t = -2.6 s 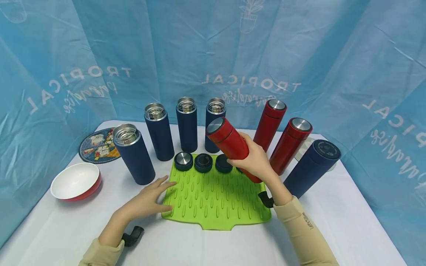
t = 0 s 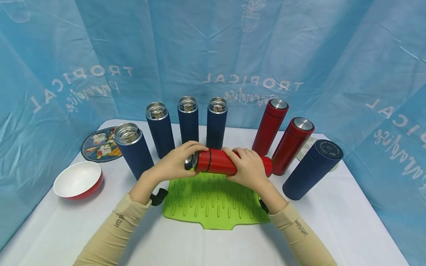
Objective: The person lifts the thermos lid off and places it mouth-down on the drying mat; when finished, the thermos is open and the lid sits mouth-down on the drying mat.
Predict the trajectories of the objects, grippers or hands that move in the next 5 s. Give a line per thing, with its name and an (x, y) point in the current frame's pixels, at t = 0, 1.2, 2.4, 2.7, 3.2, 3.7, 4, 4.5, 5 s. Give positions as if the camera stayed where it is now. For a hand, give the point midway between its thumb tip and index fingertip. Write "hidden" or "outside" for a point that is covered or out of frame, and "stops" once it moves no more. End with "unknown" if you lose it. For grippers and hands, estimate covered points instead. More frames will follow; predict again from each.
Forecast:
glossy red thermos body: (239, 164) (239, 164) (238, 163) (238, 163) (236, 163) (234, 158) (244, 139) (249, 124) (245, 126)
red lid with steel top: (200, 160) (199, 160) (195, 159) (194, 159) (193, 158) (188, 157) (188, 162) (183, 173) (179, 178)
left hand: (198, 162) (197, 158) (194, 158) (192, 157) (191, 156) (185, 155) (187, 161) (183, 170) (178, 176)
right hand: (221, 161) (219, 162) (219, 162) (218, 162) (218, 162) (222, 154) (235, 135) (242, 118) (240, 120)

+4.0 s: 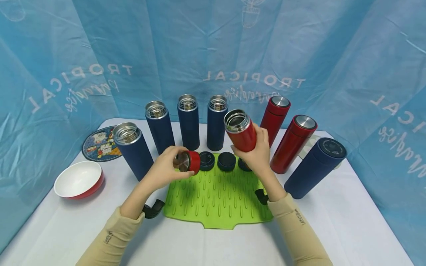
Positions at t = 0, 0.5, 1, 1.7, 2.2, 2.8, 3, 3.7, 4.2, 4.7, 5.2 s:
glossy red thermos body: (244, 138) (249, 122) (246, 124) stops
red lid with steel top: (188, 162) (183, 172) (179, 178) (179, 180) (180, 181) (181, 181) stops
left hand: (187, 161) (183, 170) (178, 175) (178, 179) (179, 179) (180, 180) (181, 180) (182, 179) (180, 172) stops
right hand: (236, 134) (243, 117) (241, 119) (238, 119) (244, 117) (262, 121) (263, 120) (267, 120) (267, 123) (265, 121) (263, 118)

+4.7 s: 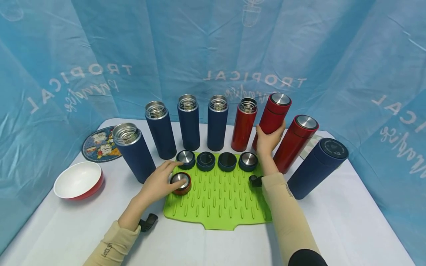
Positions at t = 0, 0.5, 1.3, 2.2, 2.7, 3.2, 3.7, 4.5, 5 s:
matte red thermos body: (270, 126) (268, 124) (242, 152) (235, 162) (232, 163) (232, 160) (234, 158) stops
red lid with steel top: (279, 103) (276, 98) (210, 138) (196, 155) stops
left hand: (181, 172) (182, 172) (185, 156) (194, 145) (191, 144) stops
right hand: (266, 121) (263, 118) (229, 146) (217, 159) (214, 159) (214, 156) stops

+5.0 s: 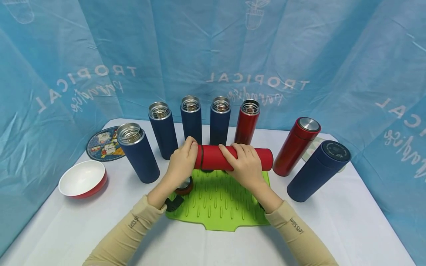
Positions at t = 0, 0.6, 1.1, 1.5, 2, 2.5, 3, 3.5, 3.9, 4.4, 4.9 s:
matte red thermos body: (237, 158) (240, 157) (240, 159) (241, 159) (243, 157) (242, 157) (243, 151) (259, 131) (269, 126) stops
red lid with steel top: (196, 157) (197, 158) (198, 159) (196, 163) (199, 157) (197, 159) (192, 158) (206, 176) (210, 183) stops
right hand: (217, 155) (220, 154) (221, 157) (221, 158) (223, 154) (223, 156) (232, 148) (251, 130) (262, 123) stops

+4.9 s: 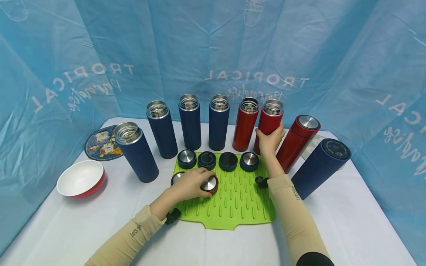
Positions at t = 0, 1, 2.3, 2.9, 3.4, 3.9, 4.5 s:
shiny red thermos body: (295, 147) (295, 147) (295, 147) (293, 145) (278, 142) (255, 155) (246, 159)
red lid with steel top: (308, 125) (308, 125) (308, 125) (305, 124) (277, 118) (224, 139) (206, 154)
left hand: (210, 184) (210, 184) (172, 186) (171, 192) (171, 192) (180, 173) (204, 149)
right hand: (263, 124) (267, 125) (293, 138) (291, 137) (272, 133) (238, 145) (222, 153)

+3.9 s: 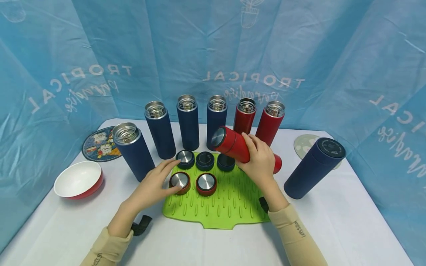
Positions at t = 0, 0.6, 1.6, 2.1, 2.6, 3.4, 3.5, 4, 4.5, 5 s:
shiny red thermos body: (252, 154) (243, 158) (239, 153) (243, 154) stops
red lid with steel top: (222, 139) (204, 153) (198, 155) (202, 153) (200, 158) (200, 158) (202, 158) (200, 158) (203, 157) (195, 155)
left hand: (178, 173) (203, 149) (194, 142) (198, 156) (198, 158) (199, 156) (200, 159) (197, 157) (197, 158) (194, 154)
right hand: (236, 145) (220, 153) (214, 150) (219, 149) (219, 152) (219, 153) (220, 153) (220, 153) stops

